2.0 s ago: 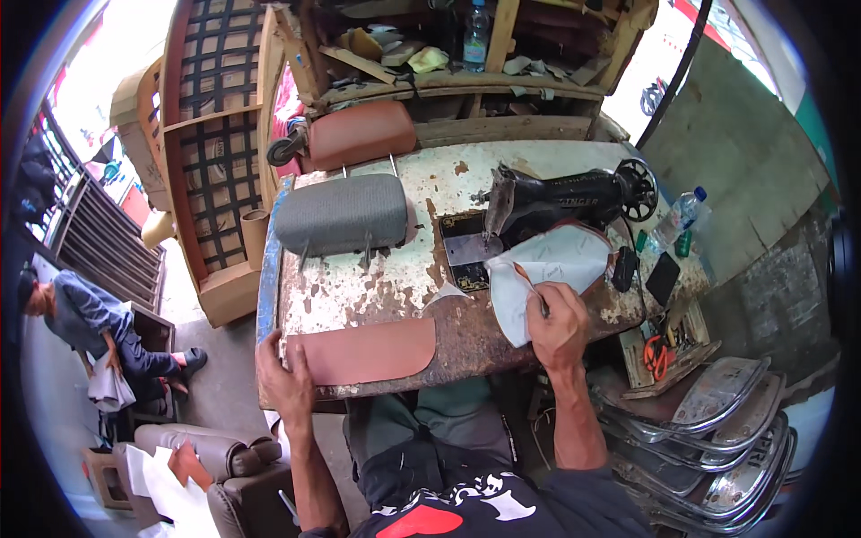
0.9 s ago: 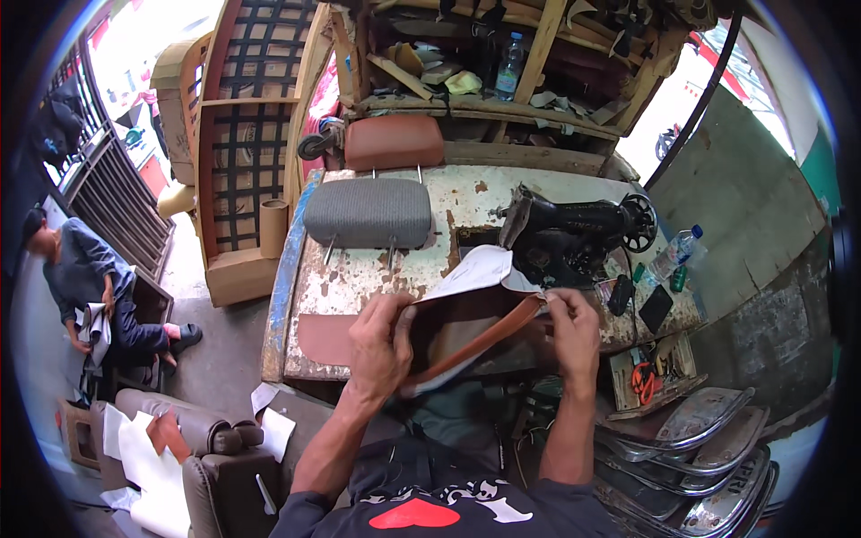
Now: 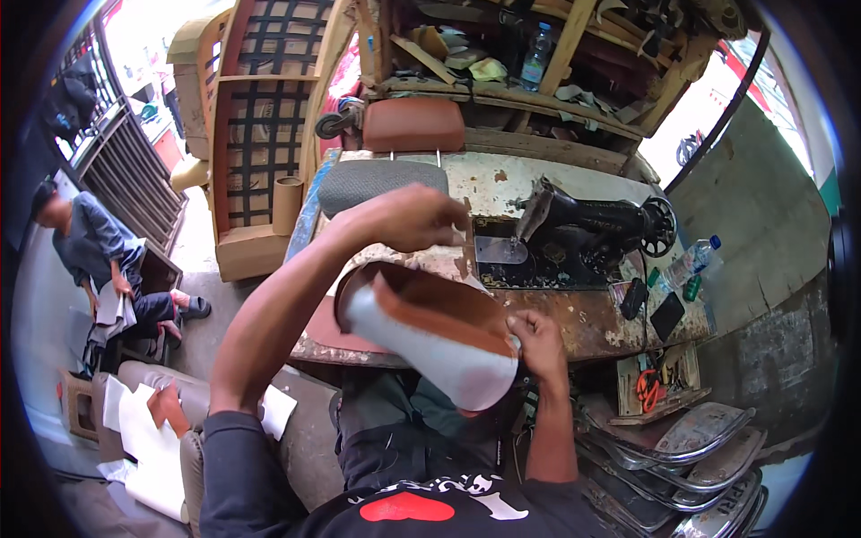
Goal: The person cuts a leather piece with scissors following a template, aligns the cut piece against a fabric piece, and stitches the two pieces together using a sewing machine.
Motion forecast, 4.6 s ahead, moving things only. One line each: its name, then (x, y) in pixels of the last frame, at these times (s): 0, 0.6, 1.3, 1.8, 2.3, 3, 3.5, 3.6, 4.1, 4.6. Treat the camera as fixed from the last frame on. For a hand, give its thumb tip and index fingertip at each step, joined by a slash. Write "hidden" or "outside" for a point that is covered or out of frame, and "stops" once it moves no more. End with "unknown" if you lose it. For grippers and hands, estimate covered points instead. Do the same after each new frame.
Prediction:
sewn brown leather cover with white backing: (430, 332) (459, 307) (446, 304) (447, 300) (431, 263) (426, 274) stops
flat rounded brown leather panel: (330, 331) (330, 331) (362, 335) (306, 148) (455, 323) (471, 355) (453, 350) (454, 351) (457, 352) (463, 356)
left hand: (454, 245)/(459, 229) (470, 366)/(467, 330) (381, 292)/(385, 280) (349, 237)/(353, 234) (451, 323)/(469, 317) (476, 332)/(485, 318) (453, 329)/(475, 314) (455, 330)/(477, 314) (462, 330)/(484, 318) (459, 338)/(483, 324)
right hand: (507, 320)/(504, 323) (513, 345)/(512, 346) (457, 357)/(462, 332) (454, 355)/(456, 331) (449, 358)/(460, 335) (446, 366)/(454, 345) (449, 359)/(450, 343) (449, 364)/(450, 345) (450, 366)/(453, 347) (526, 371)/(521, 356)

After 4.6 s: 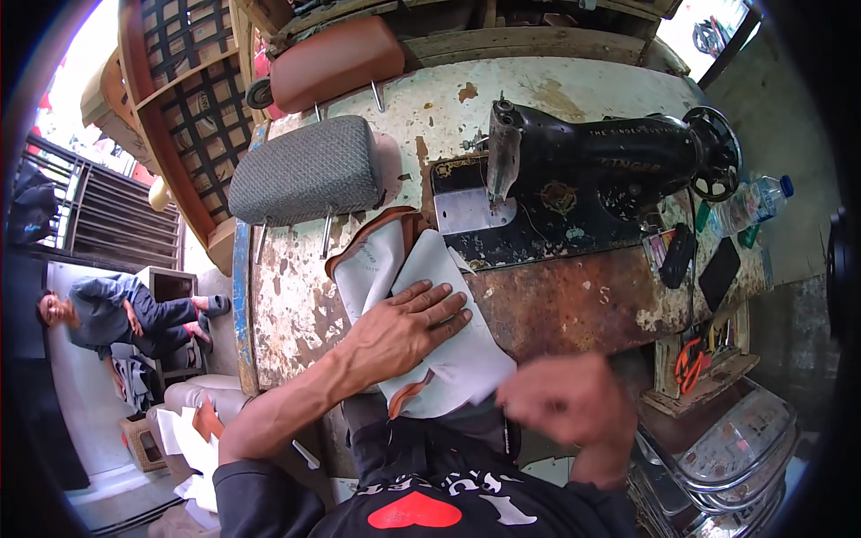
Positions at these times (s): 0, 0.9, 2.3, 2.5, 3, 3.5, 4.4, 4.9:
sewn brown leather cover with white backing: (374, 269) (384, 371) (390, 357) stops
flat rounded brown leather panel: (457, 334) (445, 376) (446, 354) (446, 357) (438, 329) (443, 335) (439, 335) (434, 334)
left hand: (431, 340)/(463, 313) (437, 296)/(446, 274) (417, 273)/(413, 265) (406, 275)/(404, 264) (397, 247)/(387, 244) (398, 241)/(390, 236) stops
right hand: (505, 404)/(499, 382) (466, 347)/(451, 327) (454, 307)/(436, 282) (450, 307)/(437, 280) (443, 299)/(438, 284) (443, 301)/(439, 279) (441, 305)/(434, 280) (436, 301)/(436, 289)

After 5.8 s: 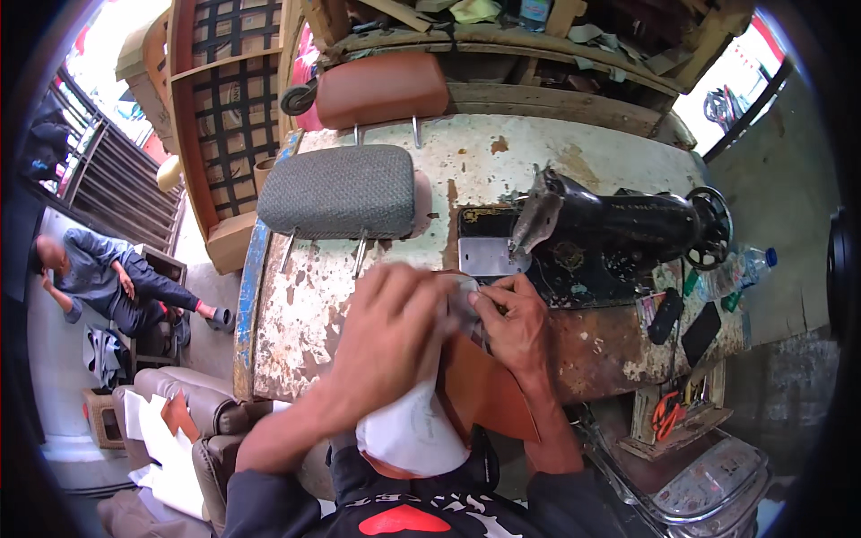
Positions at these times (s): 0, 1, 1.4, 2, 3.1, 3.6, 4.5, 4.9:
sewn brown leather cover with white backing: (410, 417) (396, 295) (400, 296) (392, 295) (396, 295) (393, 298) (389, 283) (394, 270)
flat rounded brown leather panel: (484, 379) (470, 375) (468, 379) (470, 382) (467, 385) (468, 390) (483, 367) (488, 348)
left hand: (450, 334)/(457, 300) (484, 310)/(502, 287) (491, 308)/(499, 298) (486, 307)/(495, 298) (480, 322)/(501, 305) (480, 332)/(500, 312) (474, 317)/(493, 292) (476, 294)/(497, 268)
right hand: (474, 298)/(476, 289) (505, 311)/(506, 308) (504, 314)/(510, 321) (498, 331)/(508, 331) (506, 333)/(509, 320) (504, 334)/(510, 312) (506, 314)/(507, 287) (510, 289)/(510, 268)

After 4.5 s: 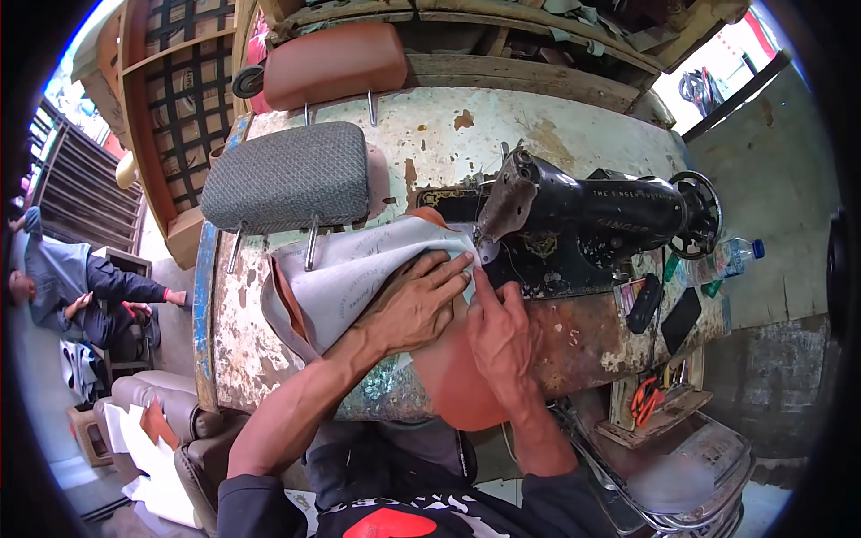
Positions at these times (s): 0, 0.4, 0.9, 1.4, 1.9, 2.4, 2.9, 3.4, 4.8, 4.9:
sewn brown leather cover with white backing: (350, 276) (354, 262) (311, 283) (352, 274) (356, 261) (355, 255) stops
flat rounded brown leather panel: (455, 363) (460, 342) (427, 354) (458, 360) (465, 349) (457, 344) stops
left hand: (443, 309)/(463, 282) (444, 284)/(467, 256) (400, 302)/(420, 270) (440, 313)/(464, 280) (447, 296)/(470, 261) stops
right hand: (478, 306)/(478, 275) (481, 278)/(482, 254) (487, 292)/(489, 273) (491, 289)/(490, 269) (490, 284)/(482, 259) (498, 188)/(495, 172) (482, 250)/(488, 243) (478, 285)/(485, 286) (717, 205)/(708, 207) (718, 229)/(708, 226)

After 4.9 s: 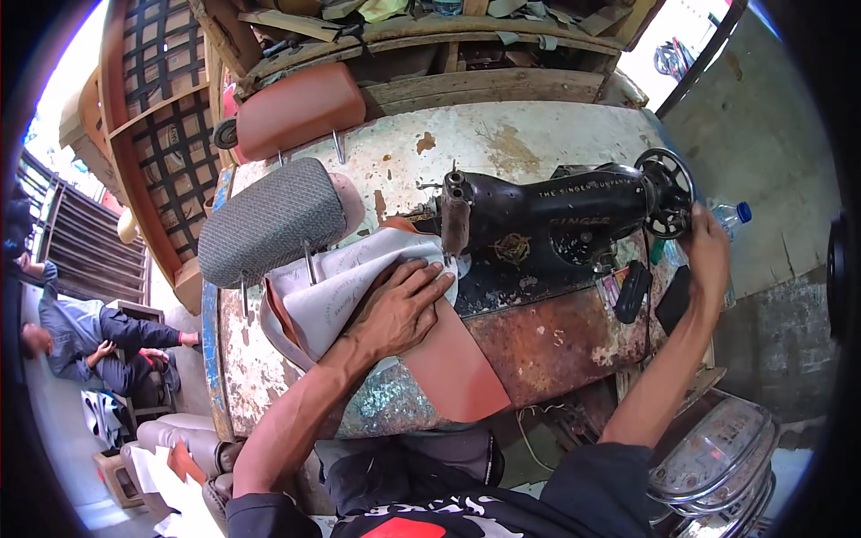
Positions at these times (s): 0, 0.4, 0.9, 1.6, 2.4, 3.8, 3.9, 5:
flat rounded brown leather panel: (449, 356) (450, 359) (464, 345) (467, 341) (469, 345) (468, 355) stops
right hand: (698, 201)/(690, 199) (501, 245)/(498, 252) (518, 264)/(505, 268) (498, 180)/(466, 178) (655, 130)/(657, 127) (617, 116)/(621, 121) (621, 118)/(626, 124) (451, 204)/(441, 182)

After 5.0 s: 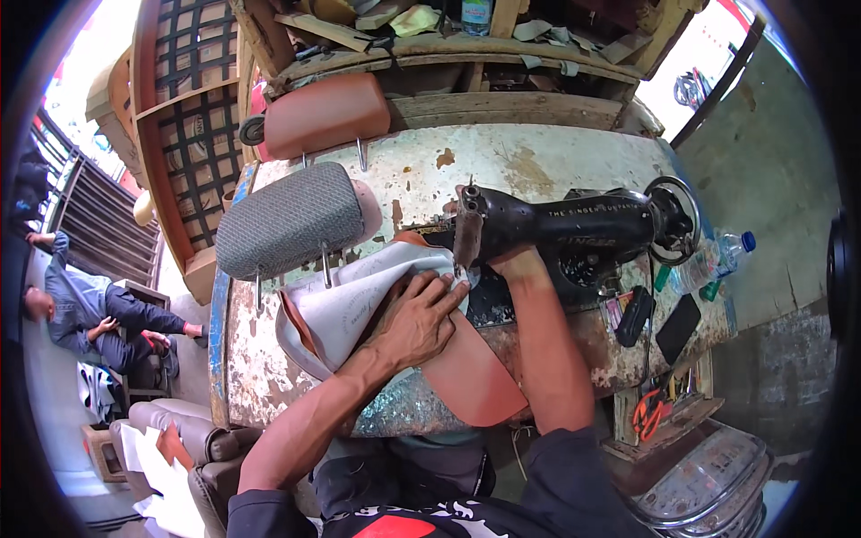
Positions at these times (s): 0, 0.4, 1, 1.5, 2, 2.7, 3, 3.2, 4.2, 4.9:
sewn brown leather cover with white backing: (350, 299) (350, 290) (341, 289) (339, 283) (351, 288) (348, 274) (339, 289) (338, 289) (353, 300) (354, 297)
flat rounded brown leather panel: (468, 366) (465, 359) (473, 326) (433, 344) (410, 366) (383, 354) (390, 360) (389, 360) (409, 373) (399, 368)
left hand: (444, 320)/(463, 283) (441, 312)/(464, 277) (450, 302)/(442, 289) (430, 288)/(419, 288) (439, 307)/(445, 293) (427, 296)/(444, 280) (429, 300)/(435, 283) (427, 304)/(431, 288) (436, 314)/(447, 286) (423, 319)/(439, 295)
right hand: (462, 218)/(453, 196) (486, 209)/(468, 205) (407, 372)/(424, 339) (390, 385)/(394, 372) (412, 388)/(412, 380) (404, 345)/(416, 316) (405, 359)/(422, 324) (407, 361)/(423, 326) (428, 357)/(441, 329) (437, 356)/(444, 327)

